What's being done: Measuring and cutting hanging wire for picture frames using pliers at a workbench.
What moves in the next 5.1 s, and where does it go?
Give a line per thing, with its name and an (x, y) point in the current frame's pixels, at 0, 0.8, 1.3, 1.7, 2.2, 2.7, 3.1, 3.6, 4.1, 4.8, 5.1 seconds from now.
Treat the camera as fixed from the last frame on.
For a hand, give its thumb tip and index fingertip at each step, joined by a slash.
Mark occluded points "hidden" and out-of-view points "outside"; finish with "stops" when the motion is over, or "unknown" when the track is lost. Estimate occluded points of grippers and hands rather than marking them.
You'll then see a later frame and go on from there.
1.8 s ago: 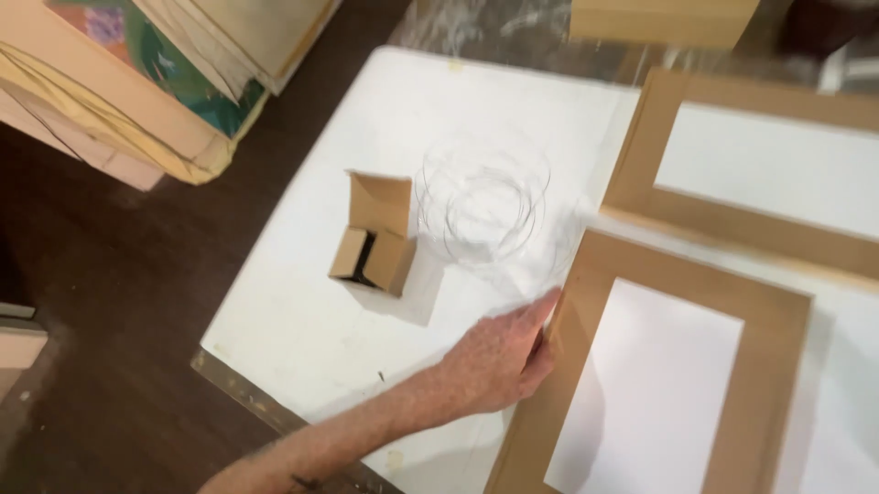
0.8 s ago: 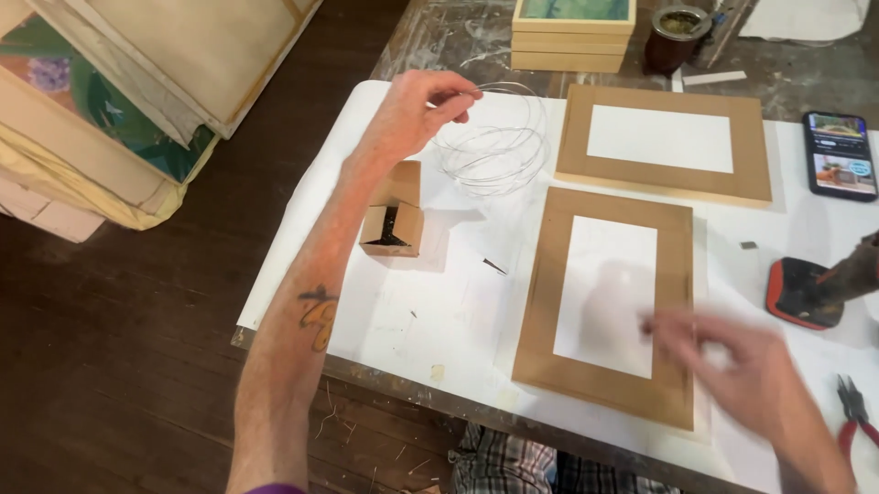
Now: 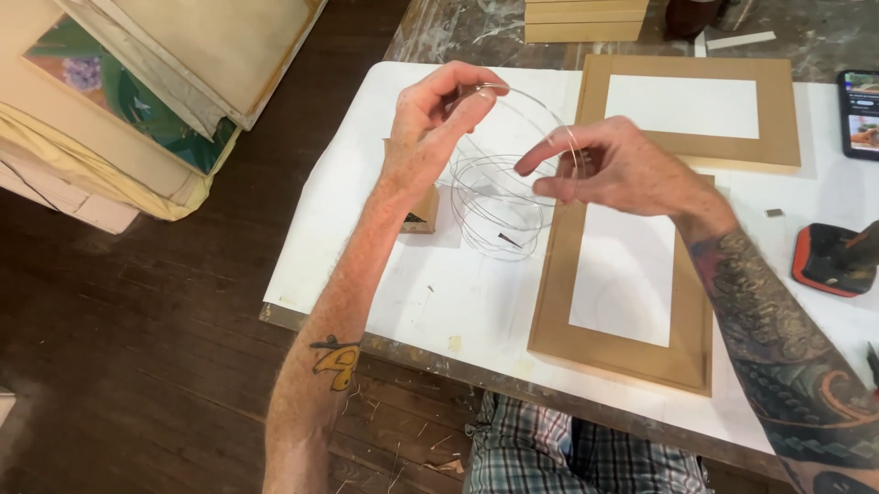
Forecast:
coil of thin silver wire: (504, 185) (504, 190) (486, 157) (494, 181) (503, 221) stops
left hand: (489, 95)/(501, 96) (449, 105)/(461, 104) (441, 100)/(455, 114) (468, 204)/(493, 190) (497, 297)/(508, 307) (517, 316)/(522, 313) (520, 317)/(524, 313) (525, 321)/(529, 317) (513, 314)/(519, 314) (506, 302)/(509, 308) (509, 305)/(514, 308)
right hand: (535, 187)/(520, 172) (566, 210)/(553, 208) (615, 48)/(606, 51) (601, 222)/(581, 212) (647, 310)/(624, 295) (716, 365)/(711, 360) (710, 363)/(723, 364) (711, 365)/(733, 365) (716, 360)/(725, 353) (718, 360)/(728, 352) (718, 366)/(727, 344)

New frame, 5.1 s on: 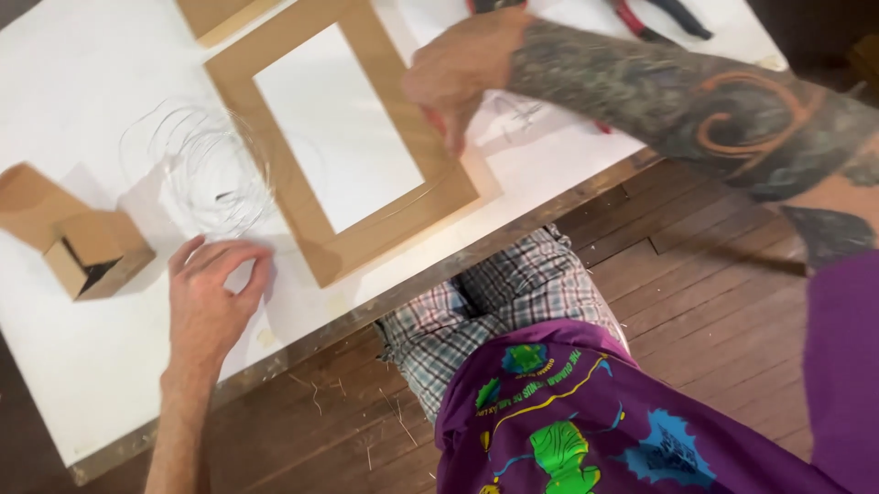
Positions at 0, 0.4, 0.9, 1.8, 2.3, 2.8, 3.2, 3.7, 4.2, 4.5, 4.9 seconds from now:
coil of thin silver wire: (209, 172) (205, 166) (174, 200) (145, 210) (142, 206) (135, 210) (138, 214) (137, 219) (142, 212) (156, 197) (157, 192)
small red-handled pliers: (602, 126) (602, 126) (602, 126) (378, 208) (261, 268) (241, 238) (190, 235) (187, 226) (208, 223) (409, 158) (579, 71)
left hand: (260, 259)/(267, 258) (258, 260)/(264, 259) (262, 259)/(263, 260) (237, 235)/(230, 231) (229, 226)/(221, 223) (213, 221)/(204, 217) (205, 220)/(200, 213) (201, 215)/(199, 210) (204, 214)/(195, 208) (199, 212)/(190, 202) (208, 220)/(209, 208)
right hand: (452, 161)/(453, 131) (448, 158)/(458, 120) (576, 98)/(618, 84) (386, 197)/(375, 194) (255, 254)/(313, 293) (269, 245)/(303, 249) (220, 236)/(261, 243) (215, 217)/(256, 223) (228, 237)/(266, 233) (413, 174)/(432, 164) (599, 69)/(586, 55)

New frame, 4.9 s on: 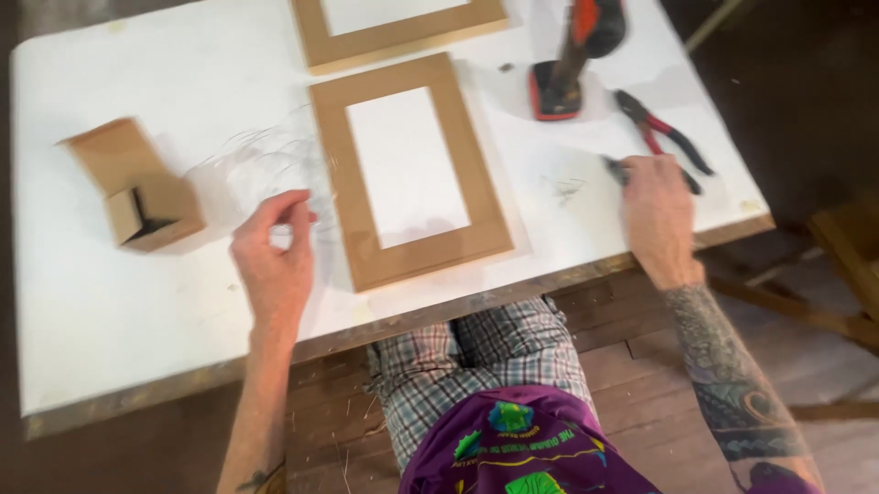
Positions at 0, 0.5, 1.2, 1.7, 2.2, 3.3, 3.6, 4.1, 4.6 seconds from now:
coil of thin silver wire: (268, 172) (228, 192) (238, 187) (237, 135) stops
small red-handled pliers: (621, 173) (629, 193) stops
single strand of silver wire: hidden hidden (328, 120) (459, 107) (370, 197) (419, 239) (425, 238) stops
left hand: (304, 205)/(310, 196) (263, 220)/(268, 214) (257, 206)/(263, 198) (288, 170)/(278, 149) (320, 176)/(319, 163) (313, 232)/(308, 228) (314, 234)/(302, 224) (319, 238)/(299, 224) (316, 239)/(291, 224)
right hand: (634, 176)/(626, 163) (292, 213)/(283, 194) (294, 175)/(292, 178) (356, 59)/(348, 53) (425, 223)/(408, 209) (497, 212)/(503, 210) (503, 213)/(509, 213) (506, 218)/(511, 211) (503, 211)/(514, 213)

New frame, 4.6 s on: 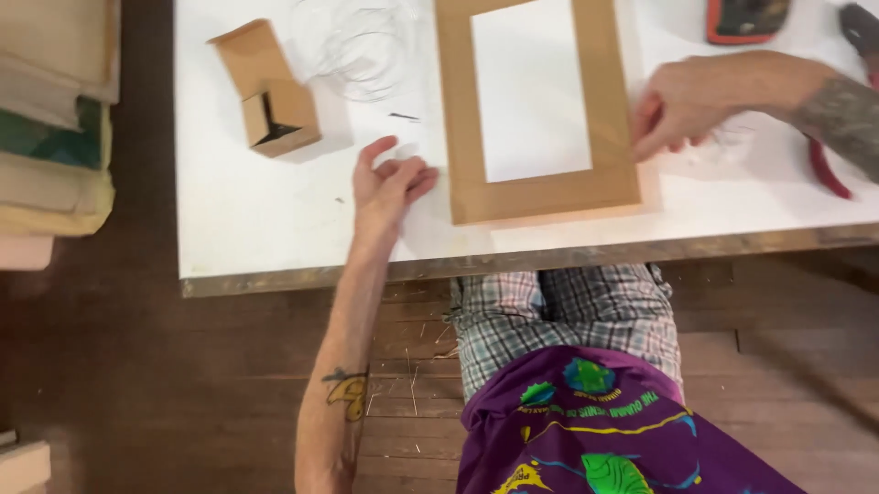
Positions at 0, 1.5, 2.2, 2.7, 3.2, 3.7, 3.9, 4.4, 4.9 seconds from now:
small red-handled pliers: (824, 165) (824, 165) (824, 165) outside (665, 194) (658, 197) (655, 200) stops
single strand of silver wire: (536, 178) (583, 157) (566, 39) (587, 56) (666, 41) (722, 52) (741, 39) (737, 56) (746, 61)
left hand: (420, 160)/(397, 141) (537, 276)/(537, 283) (573, 151)/(561, 120) (587, 146)/(579, 101) (621, 168)/(625, 114) (629, 195)/(642, 136) (627, 196)/(641, 139) (625, 196)/(645, 133) (629, 198)/(649, 136)
right hand: (638, 156)/(650, 160) outside (703, 152)/(729, 110) (872, 156)/(878, 140) (645, 205)/(633, 204) (644, 205)/(632, 191) (640, 210)/(632, 196) (641, 217)/(630, 197) (644, 217)/(639, 203)

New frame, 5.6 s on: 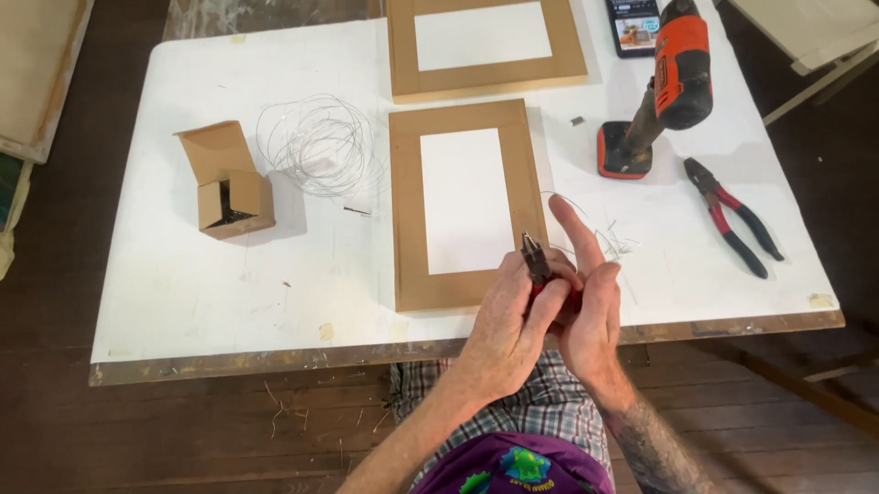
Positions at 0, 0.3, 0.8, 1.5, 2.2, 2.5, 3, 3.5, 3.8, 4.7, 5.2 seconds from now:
small red-handled pliers: (541, 272) (538, 288) (539, 306) (538, 308) (534, 310) (535, 310) (537, 311) (525, 283) (517, 271) (525, 296) (541, 322)
single strand of silver wire: (570, 213) (568, 244) (566, 313) (662, 355) (646, 355) (652, 356) (652, 357) (652, 354) (629, 343) (658, 355) (671, 355)
left hand: (564, 281)/(577, 278) (551, 299)/(560, 321) (554, 319)/(567, 333) (558, 326)/(583, 336) (551, 318)/(554, 348) (551, 321)/(565, 342) (555, 324)/(568, 343) (534, 298)/(533, 328) (523, 287)/(520, 312) (534, 314)/(532, 341) (550, 339)/(542, 374)
right hand: (617, 280)/(556, 210) (602, 253)/(589, 227) (565, 269)/(549, 259) (560, 265)/(552, 262) (560, 264)/(548, 264) (561, 264)/(549, 266) (562, 266)/(551, 267) (553, 250)/(547, 254) (551, 243)/(536, 242) (601, 274)/(582, 249) (595, 250)/(573, 245)

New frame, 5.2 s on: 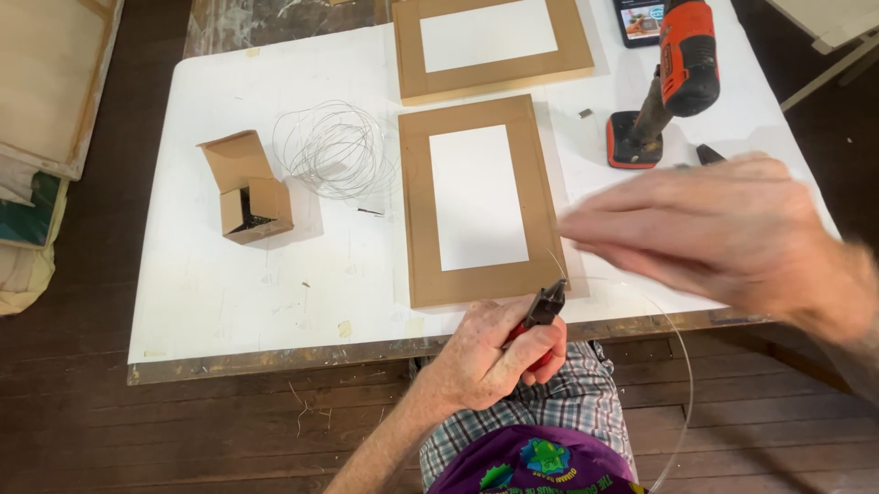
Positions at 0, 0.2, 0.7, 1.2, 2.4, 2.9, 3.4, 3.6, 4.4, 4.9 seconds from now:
small red-handled pliers: (544, 307) (540, 300) (536, 292) (525, 282) (537, 282) (536, 290) (539, 288) (542, 289) stops
single strand of silver wire: (676, 336) (683, 345) (709, 364) (674, 342) (674, 369) (721, 362) (712, 375) (697, 375) (709, 379) (707, 378)
left hand: (555, 325)/(549, 359) (550, 317)/(550, 340) (542, 312)/(528, 328) (534, 296)/(533, 317) (541, 297)/(535, 330) (540, 307)/(525, 313) (544, 301)/(539, 331) (548, 304)/(540, 330) (549, 300)/(545, 332) (553, 307)/(539, 326)
right hand: (593, 234)/(570, 230) (567, 283)/(564, 246) (580, 269)/(566, 250) (562, 286)/(549, 256) (586, 266)/(576, 246) (574, 270)/(574, 304) (578, 284)/(570, 246) (583, 284)/(569, 261) (605, 267)/(592, 246) (591, 278)/(585, 304)

